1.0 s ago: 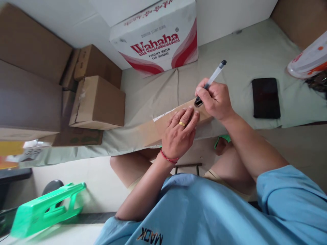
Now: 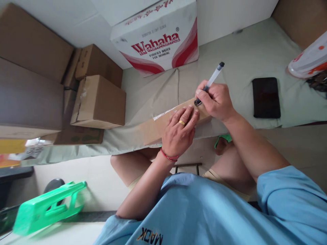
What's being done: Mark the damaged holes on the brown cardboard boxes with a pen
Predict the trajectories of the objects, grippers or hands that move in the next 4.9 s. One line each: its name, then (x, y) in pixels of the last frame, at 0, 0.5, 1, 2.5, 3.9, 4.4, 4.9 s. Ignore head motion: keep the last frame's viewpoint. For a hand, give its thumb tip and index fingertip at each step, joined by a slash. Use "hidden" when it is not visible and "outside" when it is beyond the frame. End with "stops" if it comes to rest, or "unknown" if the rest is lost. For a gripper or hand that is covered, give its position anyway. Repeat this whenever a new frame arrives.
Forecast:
black and white pen: (211, 81) (216, 78) (217, 77) (224, 82) (217, 99) stops
black smartphone: (266, 98) (266, 98) (266, 98) (266, 98) (244, 101) (213, 108) (195, 122)
flat cardboard box with oval hole: (171, 124) (171, 123) (172, 123) (174, 121) stops
left hand: (192, 126)/(199, 111) (193, 125)/(199, 112) (192, 125)/(198, 112) (192, 125)/(199, 112) (190, 127)/(197, 113) (175, 134)/(163, 112) (177, 130)/(166, 110)
right hand: (193, 90)/(198, 99) (196, 86)/(202, 98) (196, 84)/(203, 97) (216, 80)/(213, 77) (234, 112)/(255, 101) (208, 128)/(228, 102) (196, 137)/(208, 115)

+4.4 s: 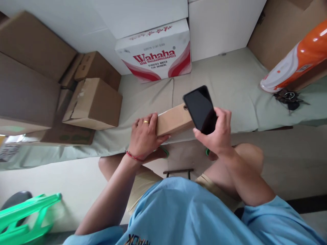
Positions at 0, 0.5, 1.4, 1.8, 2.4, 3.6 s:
black smartphone: (200, 110) (185, 121) (270, 109) (262, 112) (260, 111) (260, 111)
flat cardboard box with oval hole: (170, 122) (168, 122) (172, 120) (172, 120) (178, 135) (243, 50)
left hand: (167, 135)/(157, 114) (170, 131)/(161, 113) (170, 133)/(161, 114) (167, 133)/(160, 115) (164, 142)/(163, 133) (162, 131)/(162, 125)
right hand: (197, 129)/(212, 106) (186, 137)/(197, 116) (253, 122)/(277, 113) (248, 123)/(272, 116) (216, 118)/(208, 123) (259, 53)/(264, 55)

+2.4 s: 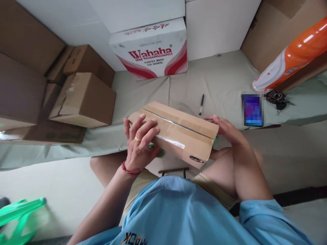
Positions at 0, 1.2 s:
flat cardboard box with oval hole: (174, 133) (237, 52)
left hand: (160, 140)/(159, 130) (158, 129)/(157, 124)
right hand: (211, 116)/(204, 121) (251, 55)/(255, 58)

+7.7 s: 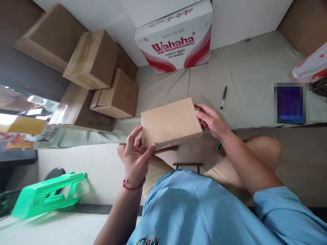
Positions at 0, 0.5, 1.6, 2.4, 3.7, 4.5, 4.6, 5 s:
black and white pen: (224, 97) (224, 97) (223, 95) (231, 92) (204, 133) (203, 131) (201, 132) (199, 131)
cardboard box with torn corner hole: (171, 124) (153, 113) (173, 108) (165, 99) (175, 102) stops
left hand: (156, 143)/(143, 128) (153, 152)/(133, 143) (171, 145)/(130, 108) (172, 130)/(152, 113) (174, 127)/(167, 115) (174, 129)/(168, 116) (175, 129)/(168, 116) (177, 129)/(169, 116)
right hand: (193, 111)/(191, 107) (190, 120)/(190, 112) (223, 104)/(225, 93) (227, 90)/(225, 89) (183, 133)/(184, 134) (186, 130)/(186, 131) (184, 131)/(184, 131) (185, 127)/(186, 129)

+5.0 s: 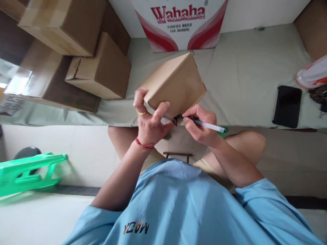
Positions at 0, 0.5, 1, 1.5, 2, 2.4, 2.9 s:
black and white pen: (204, 125) (208, 125) (209, 125) (221, 103) (224, 103) stops
black smartphone: (288, 106) (288, 106) (288, 106) (288, 106) (288, 103) (286, 104) (239, 128)
cardboard box with torn corner hole: (174, 86) (173, 87) (173, 87) (171, 88) (170, 90) (168, 90) (167, 89)
right hand: (184, 118)/(185, 121) (187, 117)/(188, 120) (188, 120)/(190, 124) (224, 102)/(224, 94) (266, 112)/(298, 104) (266, 115)/(291, 113) (229, 139)/(244, 127)

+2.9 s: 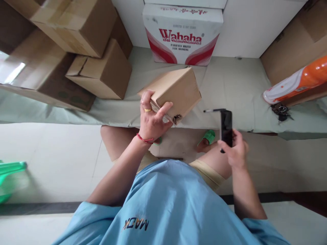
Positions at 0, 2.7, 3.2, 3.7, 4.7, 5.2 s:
black smartphone: (226, 129) (263, 115) stops
cardboard box with torn corner hole: (173, 94) (260, 64) (272, 50) (267, 58) stops
cardboard box with clear-taped seam: (101, 72) (101, 72) (101, 72) (101, 72) (102, 71) (96, 99)
left hand: (169, 119)/(170, 103) (163, 117)/(163, 115) (163, 119)/(165, 117) (158, 117)/(158, 114) (112, 90)/(72, 72) (102, 123)/(60, 109)
right hand: (219, 139)/(230, 130) (255, 95)/(282, 78) (267, 68)/(290, 63) (233, 80)/(251, 57) (200, 113)/(199, 110) (200, 113)/(199, 113)

